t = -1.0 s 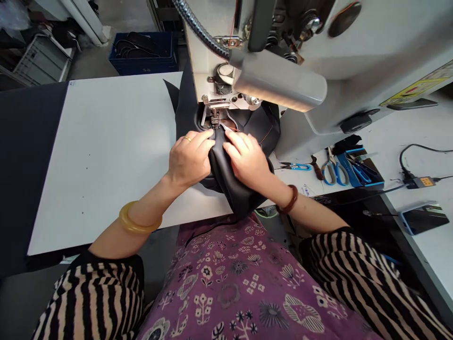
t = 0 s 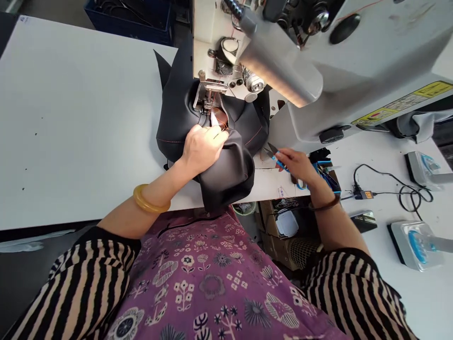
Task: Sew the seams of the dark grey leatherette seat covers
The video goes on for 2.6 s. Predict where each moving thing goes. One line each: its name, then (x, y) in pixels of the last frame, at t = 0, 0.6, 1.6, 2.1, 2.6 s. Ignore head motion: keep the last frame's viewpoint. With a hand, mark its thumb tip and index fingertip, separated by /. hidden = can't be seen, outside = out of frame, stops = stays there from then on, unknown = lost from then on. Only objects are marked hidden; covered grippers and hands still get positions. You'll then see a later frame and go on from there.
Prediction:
dark grey leatherette seat cover: (211, 132) (203, 132) (210, 139) (208, 134) (200, 129)
blue thread snips: (277, 158) (233, 129) (273, 174) (273, 174) hidden
left hand: (221, 138)/(222, 139) (214, 142)/(224, 143) (214, 184)/(219, 180) (211, 176)/(215, 179) (206, 165)/(212, 167)
right hand: (272, 155)/(272, 161) (229, 131)/(249, 130) (223, 136)/(227, 133) (248, 100)/(243, 111) (219, 155)/(212, 156)

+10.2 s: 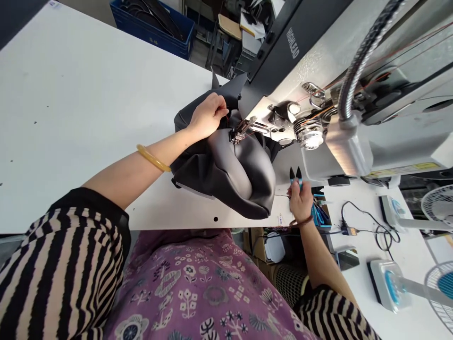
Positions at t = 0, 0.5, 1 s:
blue thread snips: (296, 180) (288, 185) (281, 188)
left hand: (222, 112)/(222, 116) (224, 113)/(225, 117) (144, 118)/(137, 72)

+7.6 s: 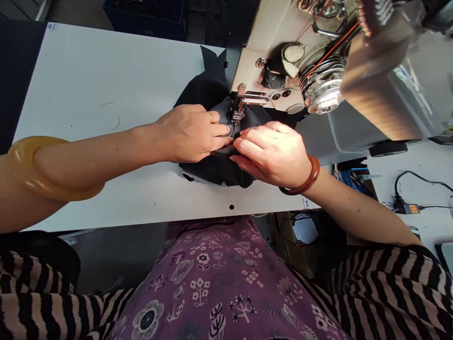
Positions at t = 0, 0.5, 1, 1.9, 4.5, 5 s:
dark grey leatherette seat cover: (223, 132) (220, 128) (224, 131) (234, 140) (237, 148) (230, 140)
right hand: (234, 157)/(238, 151) (235, 154)/(241, 145) (245, 152)/(244, 160) (289, 160)/(288, 156) unknown

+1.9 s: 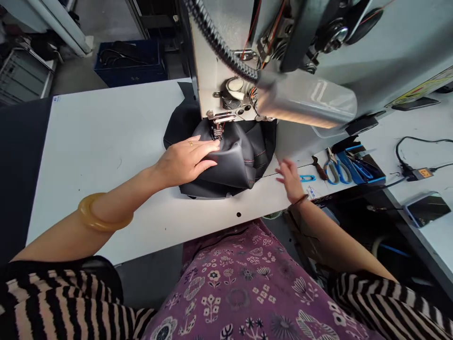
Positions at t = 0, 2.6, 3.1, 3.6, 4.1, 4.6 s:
dark grey leatherette seat cover: (221, 153) (226, 159) (217, 153) (208, 146) (203, 144) (202, 142)
left hand: (212, 158)/(217, 151) (222, 159)/(201, 160) (217, 161)/(214, 153) (211, 167)/(218, 157) (216, 159)/(217, 150) (218, 154)/(220, 157)

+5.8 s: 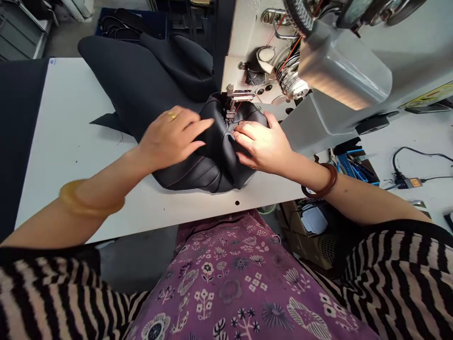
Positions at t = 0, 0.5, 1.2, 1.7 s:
left hand: (201, 141)/(203, 126) (219, 133)/(216, 140) (224, 146)/(220, 139) (223, 138)/(222, 136)

